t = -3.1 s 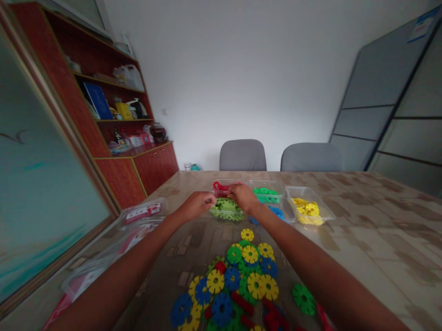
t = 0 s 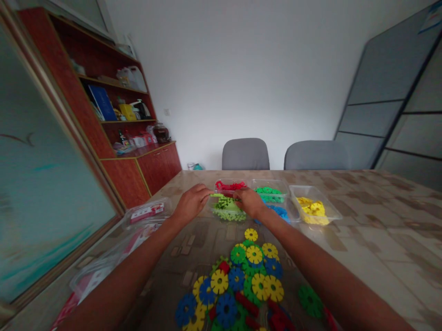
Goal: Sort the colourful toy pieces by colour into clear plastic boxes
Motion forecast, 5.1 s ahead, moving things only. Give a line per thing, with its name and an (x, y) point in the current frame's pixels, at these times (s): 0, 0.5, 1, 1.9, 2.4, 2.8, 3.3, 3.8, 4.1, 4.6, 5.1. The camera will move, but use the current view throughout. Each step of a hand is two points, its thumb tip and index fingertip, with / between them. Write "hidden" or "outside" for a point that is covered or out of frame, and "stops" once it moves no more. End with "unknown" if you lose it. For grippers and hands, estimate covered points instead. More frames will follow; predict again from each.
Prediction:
left hand: (207, 196)/(214, 196) (216, 193)/(217, 193) (220, 203)/(228, 195) (223, 199)/(221, 198) (227, 202)/(233, 199) (229, 194)/(228, 193) (223, 200)/(222, 198) (229, 205)/(233, 202) (234, 209)/(240, 202) (217, 194)/(224, 192) (225, 207)/(229, 200)
right hand: (234, 202)/(235, 198) (232, 199)/(229, 191) (232, 198)/(234, 195) (235, 202)/(237, 199) (247, 201)/(246, 201) (241, 199)/(240, 203) (232, 197)/(234, 194) (238, 190)/(240, 188) (254, 199)/(245, 201) (290, 226)/(282, 227) (285, 230)/(279, 233)

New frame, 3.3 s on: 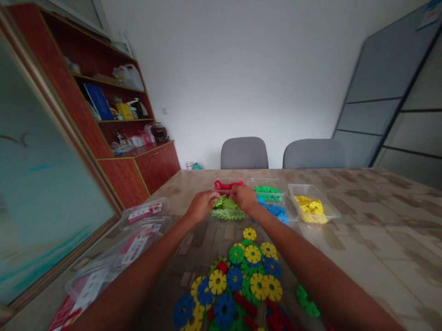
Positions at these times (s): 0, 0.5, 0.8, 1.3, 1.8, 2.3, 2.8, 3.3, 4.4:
left hand: (221, 200)/(220, 198) (228, 206)/(231, 202) (232, 209)/(238, 202) (216, 194)/(222, 192) (223, 208)/(227, 200) (236, 210)/(238, 199) (227, 209)/(231, 198) (221, 205)/(225, 206) (227, 205)/(232, 194)
right hand: (230, 197)/(233, 194) (237, 189)/(238, 188) (252, 199)/(244, 201) (289, 226)/(281, 227) (284, 230)/(277, 233) (284, 233)/(277, 235) (282, 236)/(275, 238) (283, 238)/(275, 241) (287, 243)/(275, 244)

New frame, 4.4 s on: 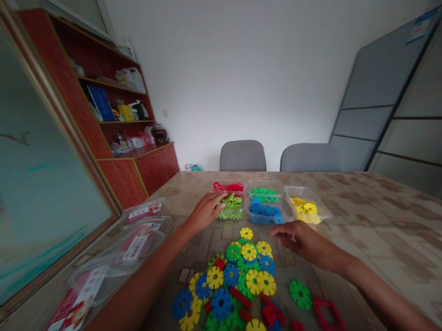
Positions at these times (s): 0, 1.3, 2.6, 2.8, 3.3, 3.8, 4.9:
yellow snowflake disc: (267, 283) (267, 283) (267, 273) (273, 279) (288, 310) hidden (283, 282)
yellow snowflake disc: (254, 281) (254, 281) (254, 281) (254, 281) (244, 288) (242, 288) (250, 288)
left hand: (224, 204)/(230, 194) (221, 237)/(231, 230) (221, 280)/(232, 264) (225, 271)/(231, 264) (247, 306)/(254, 286) (242, 303)/(244, 283) (250, 295)/(248, 290)
right hand: (281, 241)/(270, 242) (289, 272)/(285, 270) (273, 269)/(272, 281) (276, 274)/(276, 285) (292, 296)/(284, 311) outside (274, 294)/(272, 294)

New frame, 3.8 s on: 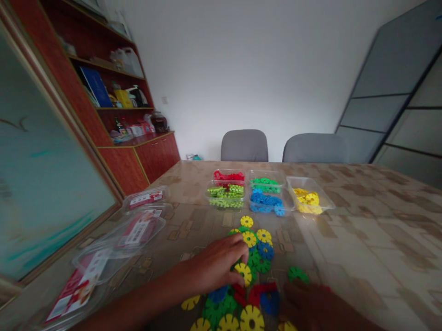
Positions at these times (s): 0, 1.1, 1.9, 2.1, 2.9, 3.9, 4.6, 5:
yellow snowflake disc: hidden (282, 268) (272, 264) (276, 261) hidden hidden hidden hidden
yellow snowflake disc: (242, 274) (250, 274) (255, 267) (259, 266) hidden hidden hidden hidden
left hand: (241, 285)/(244, 268) (248, 278)/(247, 274) (253, 275)/(250, 266) (261, 279)/(253, 260) (218, 209)/(222, 210) (232, 192)/(231, 191) (218, 190)/(223, 189) (229, 190)/(228, 189)
right hand: (281, 323)/(269, 326) (273, 278)/(271, 278) (261, 277)/(263, 271) (264, 271)/(267, 270) (313, 191)/(310, 191) (292, 217)/(291, 221) (292, 221)/(288, 224) (292, 224)/(288, 227)

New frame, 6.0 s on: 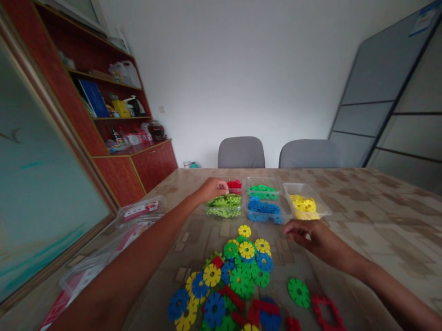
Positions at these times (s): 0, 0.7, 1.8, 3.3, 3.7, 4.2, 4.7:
left hand: (230, 194)/(231, 192) (224, 201)/(222, 202) (222, 192)/(223, 192) (228, 201)/(226, 199) (234, 198)/(233, 195) (211, 247)/(215, 244) outside/(237, 300)
right hand: (289, 235)/(286, 238) (287, 237)/(285, 242) (286, 242)/(285, 248) (286, 245)/(284, 249) (286, 245)/(284, 250) (285, 256)/(280, 259) (276, 323)/(257, 313)

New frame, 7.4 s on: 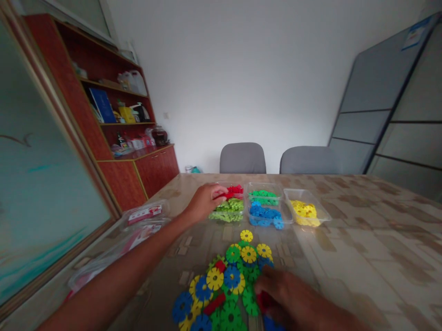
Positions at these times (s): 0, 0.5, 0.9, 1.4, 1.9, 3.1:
red connector piece: (264, 300) (266, 269) (240, 180) hidden hidden hidden
left hand: (227, 197)/(228, 194) (216, 189)/(216, 186) (206, 204)/(211, 201) (210, 212)/(217, 209) (238, 266)/(246, 250) (244, 239)/(251, 234)
right hand: (274, 311)/(265, 310) (273, 280)/(266, 278) (237, 189)/(236, 184) (265, 229)/(260, 231) (267, 263)/(266, 255) (257, 265)/(253, 251)

